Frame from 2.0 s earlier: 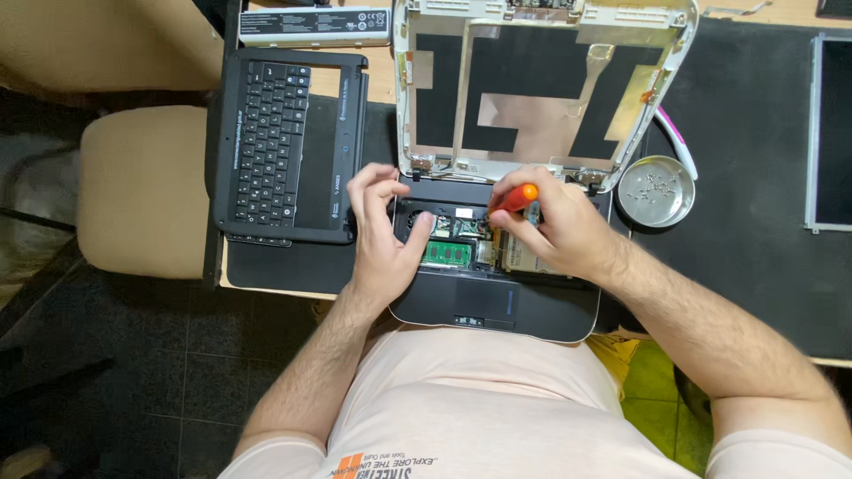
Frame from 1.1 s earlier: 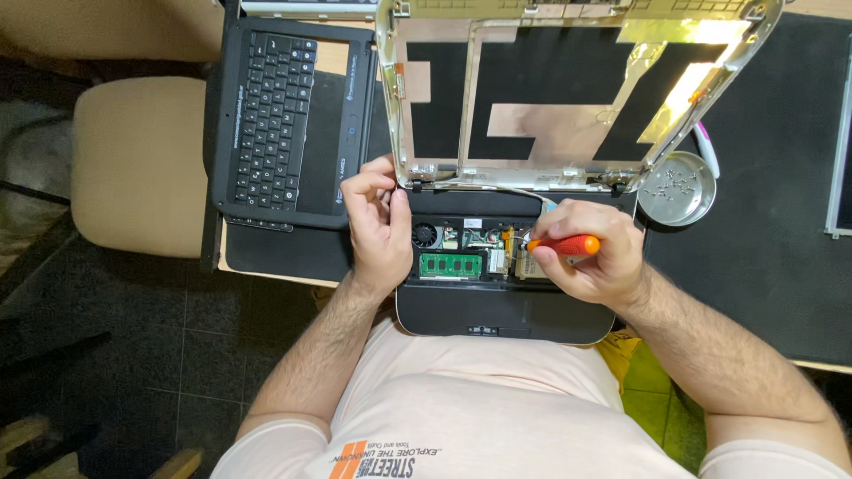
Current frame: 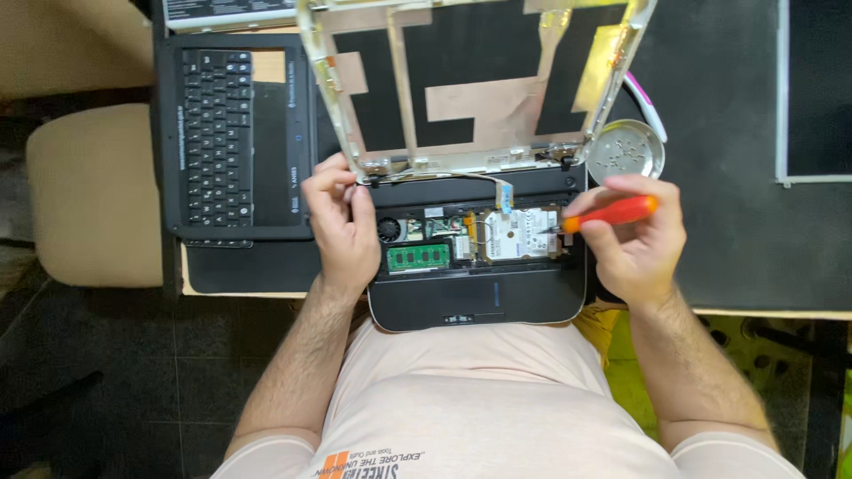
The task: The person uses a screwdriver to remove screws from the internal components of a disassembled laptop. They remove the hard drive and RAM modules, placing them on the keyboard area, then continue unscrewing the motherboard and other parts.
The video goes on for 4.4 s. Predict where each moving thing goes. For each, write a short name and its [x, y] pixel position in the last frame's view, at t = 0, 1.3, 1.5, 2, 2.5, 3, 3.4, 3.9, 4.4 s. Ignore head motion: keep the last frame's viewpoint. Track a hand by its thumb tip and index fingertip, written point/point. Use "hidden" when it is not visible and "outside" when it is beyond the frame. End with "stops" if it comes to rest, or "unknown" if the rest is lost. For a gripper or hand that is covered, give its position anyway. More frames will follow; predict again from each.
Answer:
orange-handled screwdriver: [608, 214] [486, 196] [477, 209] [482, 194] [485, 203] [483, 205] [481, 199] [490, 204] [486, 191]
left hand: [358, 185]/[351, 182] [394, 192]/[370, 175] [391, 192]/[370, 185] [398, 203]/[392, 211] [402, 204]/[397, 210] stops
right hand: [583, 217]/[610, 177] [474, 202]/[477, 178] [482, 215]/[469, 193] [474, 199]/[462, 189] [491, 198]/[461, 192] [483, 205]/[466, 207] [488, 193]/[465, 199] [487, 205]/[477, 187] [500, 179]/[469, 191]

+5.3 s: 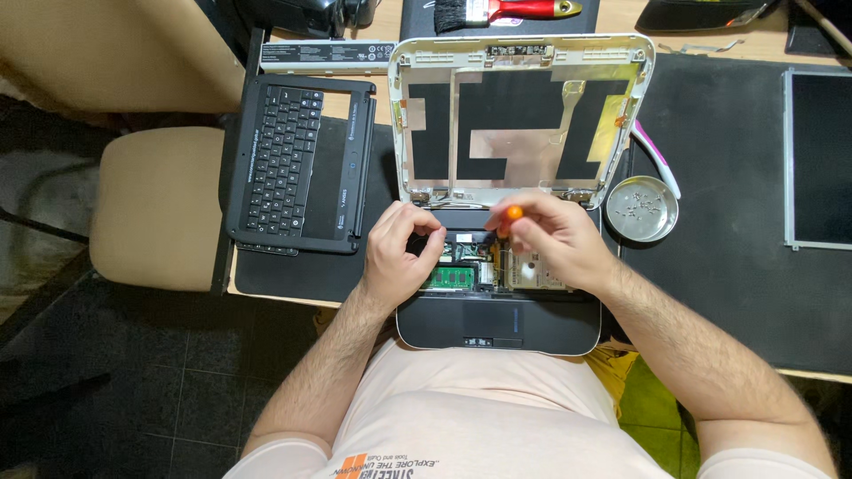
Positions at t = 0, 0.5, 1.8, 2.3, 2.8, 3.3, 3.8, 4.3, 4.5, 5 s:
orange-handled screwdriver: [510, 217] [518, 213] [516, 215] [522, 214] [687, 181] [719, 173] [636, 220] [623, 227] stops
right hand: [511, 222]/[493, 213] [523, 211]/[502, 201] [518, 216]/[499, 207] [533, 212]/[510, 202] [648, 201]/[657, 176] [685, 173]/[700, 179] [598, 230]/[622, 212] [593, 235]/[610, 225] [592, 237]/[610, 226] [588, 238]/[606, 233]

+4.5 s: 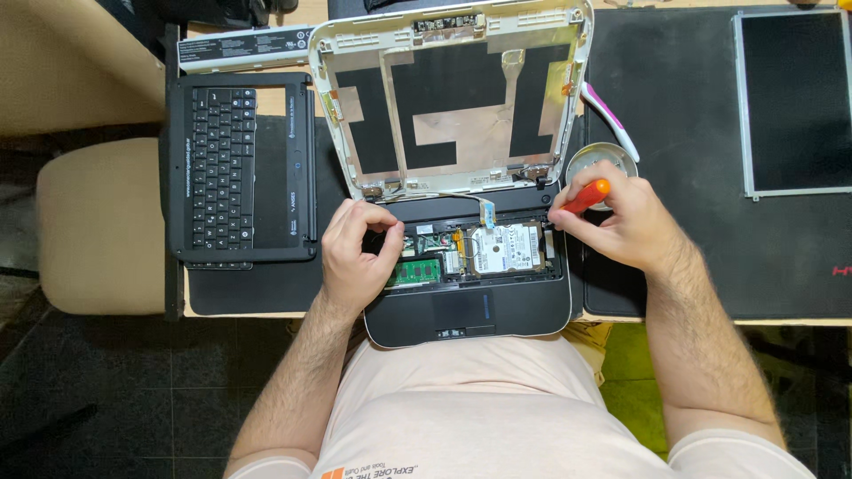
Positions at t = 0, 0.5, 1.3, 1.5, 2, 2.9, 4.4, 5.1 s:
orange-handled screwdriver: [586, 197] [584, 203] [582, 209] [585, 215] [588, 207] [575, 204] [580, 201] [668, 144]
right hand: [556, 211]/[571, 199] [552, 214]/[569, 206] [586, 210]/[585, 201] [593, 212]/[581, 197] [596, 214]/[590, 191] [599, 194]/[558, 185] [552, 218]/[568, 193] [637, 148]/[647, 156]

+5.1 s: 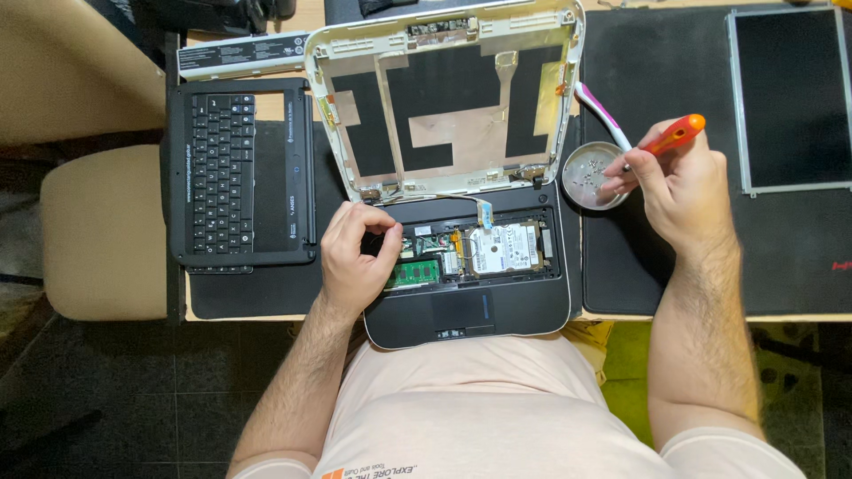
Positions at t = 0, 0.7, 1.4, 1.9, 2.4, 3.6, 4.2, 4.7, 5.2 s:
orange-handled screwdriver: [664, 140] [590, 250] [588, 258] [589, 252] [587, 254] [584, 248] [590, 256] [592, 236] [658, 189]
right hand: [633, 145]/[643, 152] [559, 253]/[598, 220] [565, 258]/[588, 237] [588, 257]/[605, 225] [600, 263]/[588, 230] [602, 243]/[582, 238] [568, 266]/[586, 238] [572, 242]/[581, 215] [610, 200]/[637, 182]

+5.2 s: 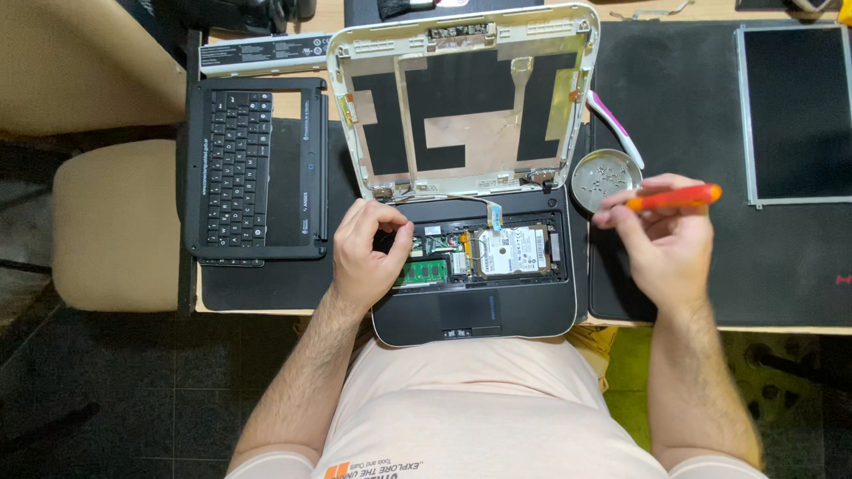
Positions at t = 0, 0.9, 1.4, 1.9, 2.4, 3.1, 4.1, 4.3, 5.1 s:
orange-handled screwdriver: [666, 198] [516, 250] [487, 249] [489, 235] [470, 261] [500, 232] [494, 249] [493, 257] [484, 261]
left hand: [406, 220]/[403, 227] [409, 218]/[406, 224] [455, 281]/[455, 272] [466, 296]/[465, 273] [463, 294]/[459, 283] [460, 292]/[463, 277] [461, 291]/[462, 277] [461, 291]/[462, 276] [458, 280]/[462, 274]
right hand: [618, 208]/[646, 191] [498, 265]/[503, 249] [477, 266]/[472, 249] [492, 245]/[487, 236] [480, 265]/[477, 247] [494, 241]/[498, 240] [478, 266]/[477, 246] [475, 272]/[471, 255] [477, 271]/[463, 275]

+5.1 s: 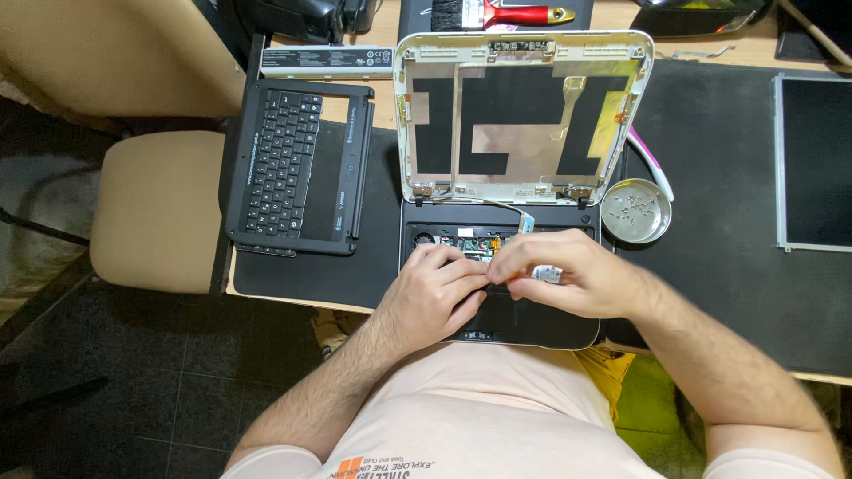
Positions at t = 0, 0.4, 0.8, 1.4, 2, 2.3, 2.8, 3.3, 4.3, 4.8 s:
orange-handled screwdriver: [511, 273] [507, 274] [510, 277] [514, 273] [510, 274] [511, 258] [531, 243] [521, 247] [518, 250] [510, 275]
right hand: [506, 280]/[493, 282] [510, 278]/[494, 280] [507, 287]/[492, 282] [509, 285]/[500, 265] [508, 278]/[488, 269] [505, 265]/[491, 254] [537, 239]/[515, 235] [502, 262]/[504, 249] [499, 263]/[500, 252] [501, 288]/[505, 261]

